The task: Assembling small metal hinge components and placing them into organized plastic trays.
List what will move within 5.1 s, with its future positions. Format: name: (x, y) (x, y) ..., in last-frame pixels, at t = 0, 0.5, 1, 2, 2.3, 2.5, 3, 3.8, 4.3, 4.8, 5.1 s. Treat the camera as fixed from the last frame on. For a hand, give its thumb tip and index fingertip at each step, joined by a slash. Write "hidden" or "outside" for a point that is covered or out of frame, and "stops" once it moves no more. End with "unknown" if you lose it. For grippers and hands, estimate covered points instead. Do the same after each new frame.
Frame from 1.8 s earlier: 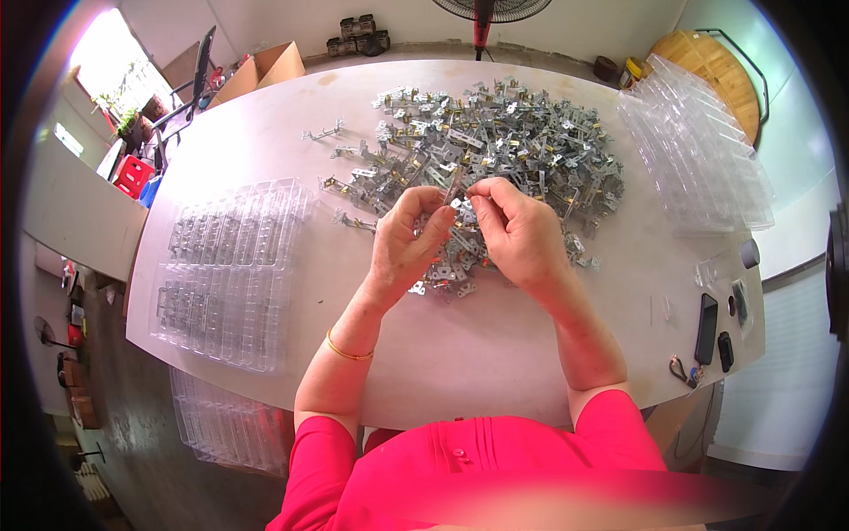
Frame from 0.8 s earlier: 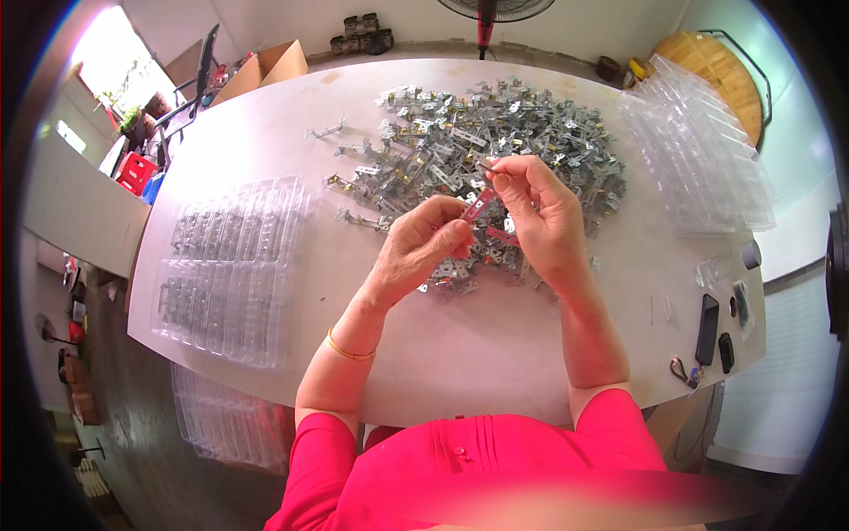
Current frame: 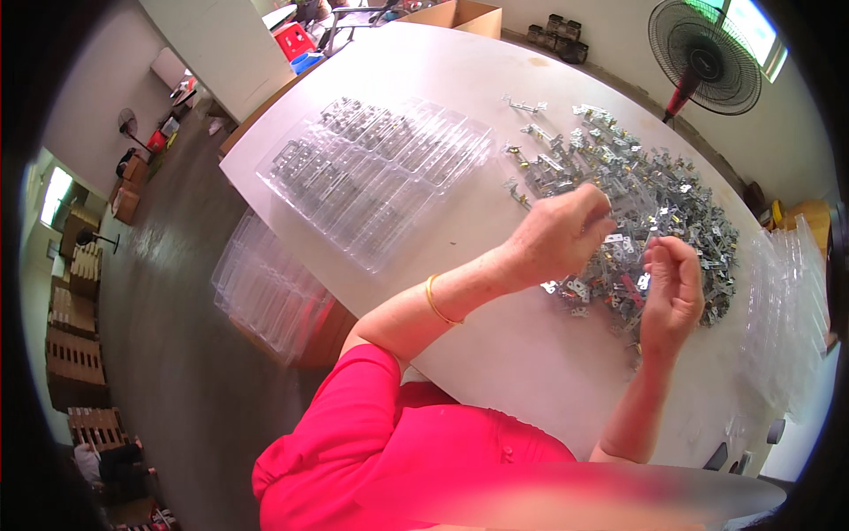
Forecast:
thin metal pin tool: (649, 239) (463, 320) (461, 322) (454, 324) (451, 328) (450, 329) (450, 327) (480, 300) (632, 229) stops
metal hinge bracket: (629, 223) (353, 167) (350, 188) hidden hidden hidden hidden hidden hidden hidden hidden
metal hinge bracket: hidden hidden hidden hidden (532, 256) (532, 256) (533, 248) (566, 241) (615, 211) (620, 217) (620, 218)
left hand: (607, 228)/(599, 212) (352, 175)/(345, 174) (348, 197)/(339, 199) (404, 205)/(399, 201) (510, 247)/(508, 242) (529, 240)/(522, 233) (528, 230)/(518, 227) (568, 226)/(564, 219) (608, 217)/(605, 196) (609, 228)/(610, 206) (605, 225)/(610, 202)
right hand: (655, 251)/(655, 243) (476, 324)/(477, 317) (474, 326)/(476, 323) (469, 328)/(470, 323) (467, 335)/(469, 330) (467, 337)/(468, 332) (465, 336)/(467, 330) (491, 315)/(492, 307) (635, 237)/(643, 225) stops

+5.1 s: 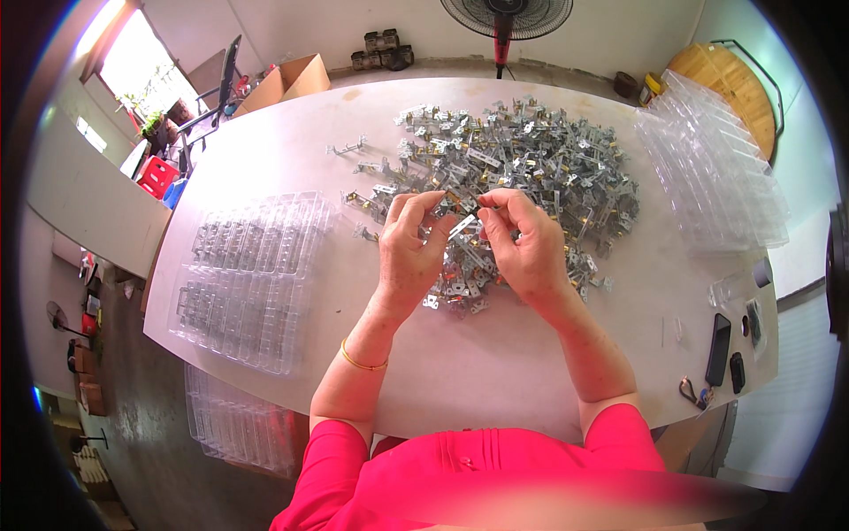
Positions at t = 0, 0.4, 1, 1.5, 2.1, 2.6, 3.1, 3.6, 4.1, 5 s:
thin metal pin tool: (475, 208) (476, 207) (504, 180) (476, 206) (480, 205) (488, 210) (503, 185) (492, 198) (507, 181) (465, 218)
metal hinge bracket: (458, 204) (465, 210) (461, 212) (458, 202) (462, 206) (475, 208) (482, 219) (479, 216) (462, 203) (453, 215)
left hand: (451, 219)/(442, 196) (454, 225)/(455, 201) (457, 228)/(457, 201) (446, 217)/(440, 196) (449, 223)/(443, 199) (454, 228)/(458, 205) (464, 237)/(470, 213) (458, 225)/(461, 207) (444, 211)/(457, 189) (442, 212)/(456, 219)
right hand: (482, 215)/(485, 204) (481, 214)/(486, 199) (507, 192)/(508, 189) (487, 208)/(489, 212) (488, 210)/(490, 207) (498, 205)/(480, 202) (508, 194)/(505, 198) (495, 209)/(496, 208) (515, 184)/(504, 187) (472, 224)/(473, 225)

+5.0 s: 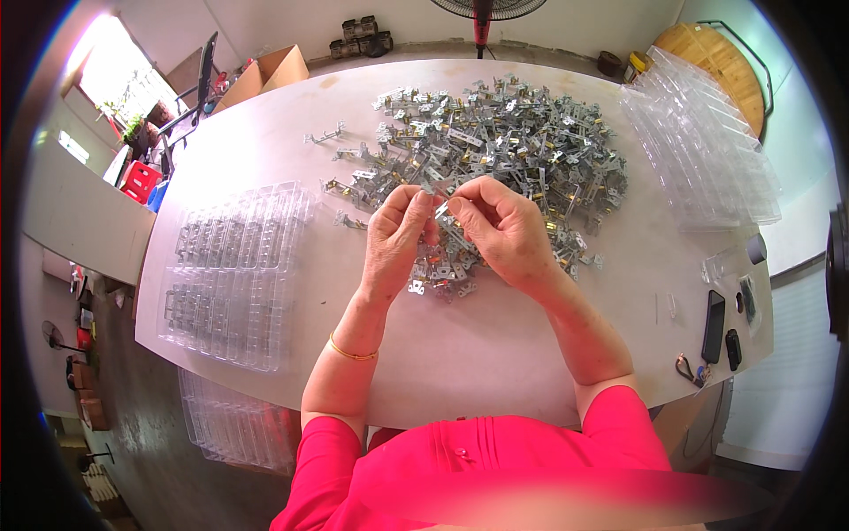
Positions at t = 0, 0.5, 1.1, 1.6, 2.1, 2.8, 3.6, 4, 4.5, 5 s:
thin metal pin tool: (447, 199) (447, 198) (460, 181) (450, 191) (451, 192) (462, 181) (474, 170) (465, 200) (468, 218) (490, 233)
metal hinge bracket: (435, 196) (438, 198) (453, 202) (435, 194) (438, 198) (463, 209) (466, 205) (455, 193) (464, 209) (484, 224)
left hand: (424, 194)/(438, 201) (432, 200)/(431, 203) (453, 214)/(447, 209) (414, 188)/(430, 198) (423, 195)/(431, 201) (462, 225)/(457, 216) (456, 220)/(469, 205) (454, 213)/(448, 188) (466, 227)/(457, 192) (487, 248)/(486, 211)
right hand: (455, 205)/(456, 207) (456, 207)/(464, 194) (467, 192)/(469, 185) (460, 199)/(461, 196) (463, 199)/(465, 196) (466, 190)/(462, 192) (487, 174)/(481, 173) (481, 209)/(474, 198) (476, 226)/(476, 221) (499, 239)/(497, 236)

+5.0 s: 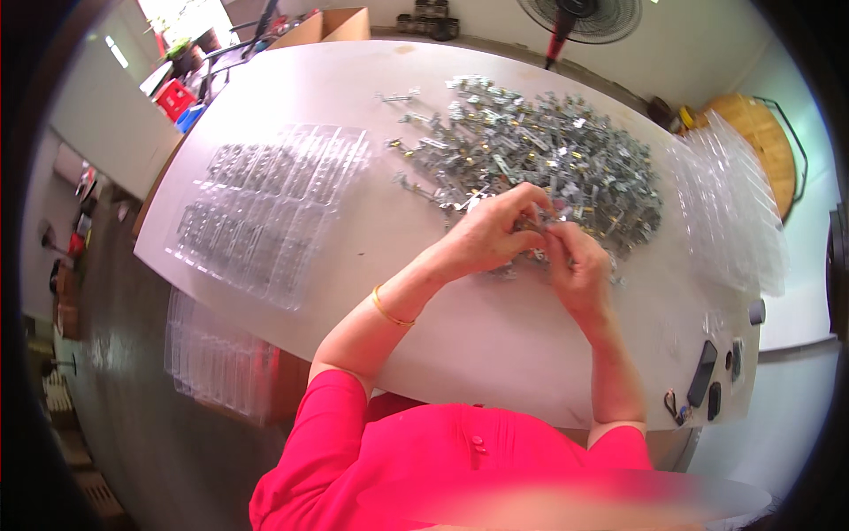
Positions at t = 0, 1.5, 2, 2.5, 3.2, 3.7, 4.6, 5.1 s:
thin metal pin tool: (544, 228) (514, 271) (481, 300) (450, 326) (446, 329) stops
metal hinge bracket: (541, 219) (489, 296) (383, 229) (273, 157) (290, 157) (288, 155) hidden hidden
left hand: (538, 241)/(545, 208) (488, 311)/(475, 296) (369, 252)/(366, 244) (272, 167)/(266, 170) (283, 166)/(279, 165) (287, 162)/(280, 160) (644, 426)/(662, 404) (460, 228)/(461, 210)
right hand: (551, 235)/(550, 233) (520, 276)/(514, 272) (481, 310)/(478, 304) (461, 328)/(459, 323) (458, 330)/(457, 324) (456, 329)/(457, 324) (457, 323)/(458, 317) (455, 330)/(456, 325)

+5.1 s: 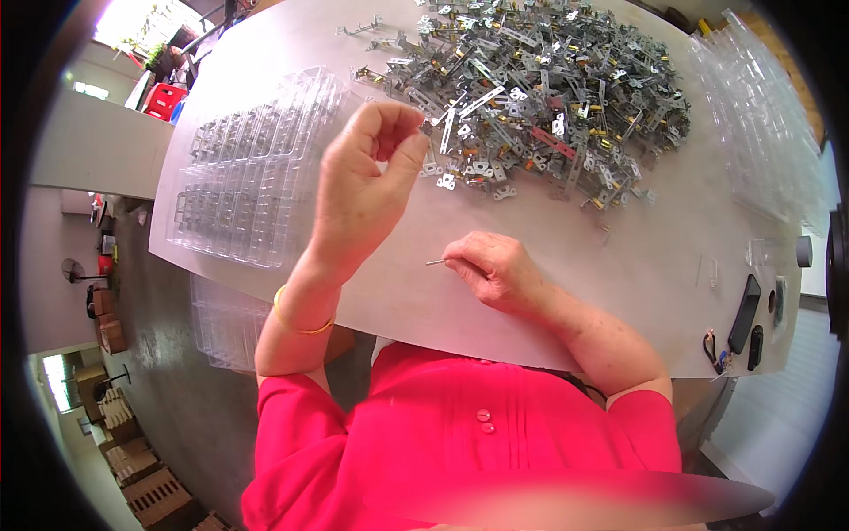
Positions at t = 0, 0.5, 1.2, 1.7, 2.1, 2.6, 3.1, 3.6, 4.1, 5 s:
thin metal pin tool: (436, 263) (432, 263) (433, 263) (434, 264) (433, 264) (434, 264) (434, 262) (444, 244) (538, 110) (539, 84)
metal hinge bracket: hidden hidden (412, 182) (400, 199) (400, 199) (400, 199) (400, 199) (407, 182) (511, 83) hidden
metal hinge bracket with brass fitting: (393, 115) (393, 115) (393, 115) (393, 115) (414, 120) (392, 124) (390, 143) stops
left hand: (420, 145)/(419, 124) (427, 184)/(437, 161) (376, 168)/(387, 161) (349, 185)/(341, 174) (410, 132)/(408, 112) (367, 110)/(373, 105) (392, 176)/(383, 160) (399, 190)/(395, 184) (492, 91)/(502, 109) unknown
right hand: (453, 263)/(451, 257) (452, 268)/(448, 262) (454, 265)/(451, 258) (453, 267)/(450, 260) (451, 269)/(450, 263) (451, 267)/(451, 259) (454, 268)/(454, 260) (458, 254)/(457, 246) (553, 131)/(553, 126) (555, 102)/(554, 93)

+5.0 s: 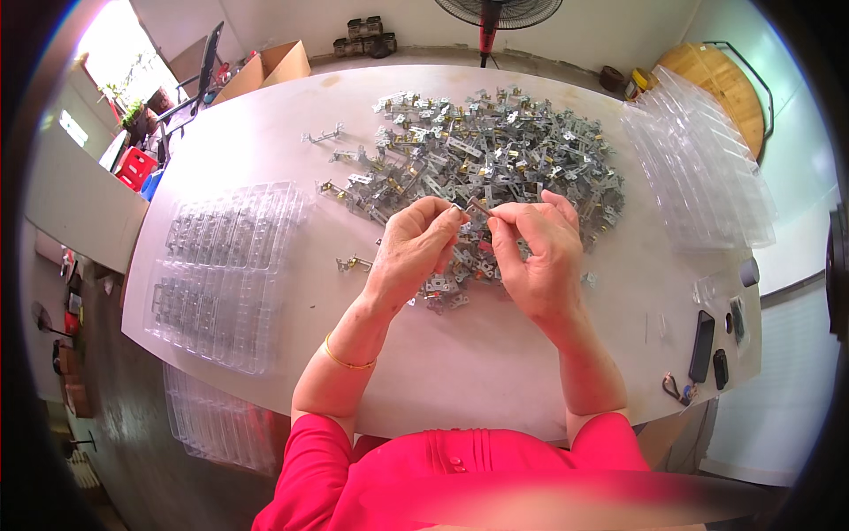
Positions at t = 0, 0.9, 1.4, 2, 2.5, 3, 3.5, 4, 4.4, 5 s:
thin metal pin tool: (483, 208) (480, 217) (500, 201) (487, 212) (488, 216) (493, 224) (506, 200) (487, 223) (527, 191) (521, 190)
metal hinge bracket: hidden (475, 225) (474, 217) (471, 210) (479, 219) (485, 233) (496, 243) (482, 238) (481, 231) (463, 202)
right hand: (498, 222)/(496, 216) (491, 225)/(492, 222) (510, 211)/(510, 210) (498, 217)/(501, 222) (497, 223)/(500, 219) (504, 225)/(486, 221) (504, 208)/(499, 216) (494, 225)/(504, 222) (525, 195)/(529, 194) (528, 194)/(528, 192)

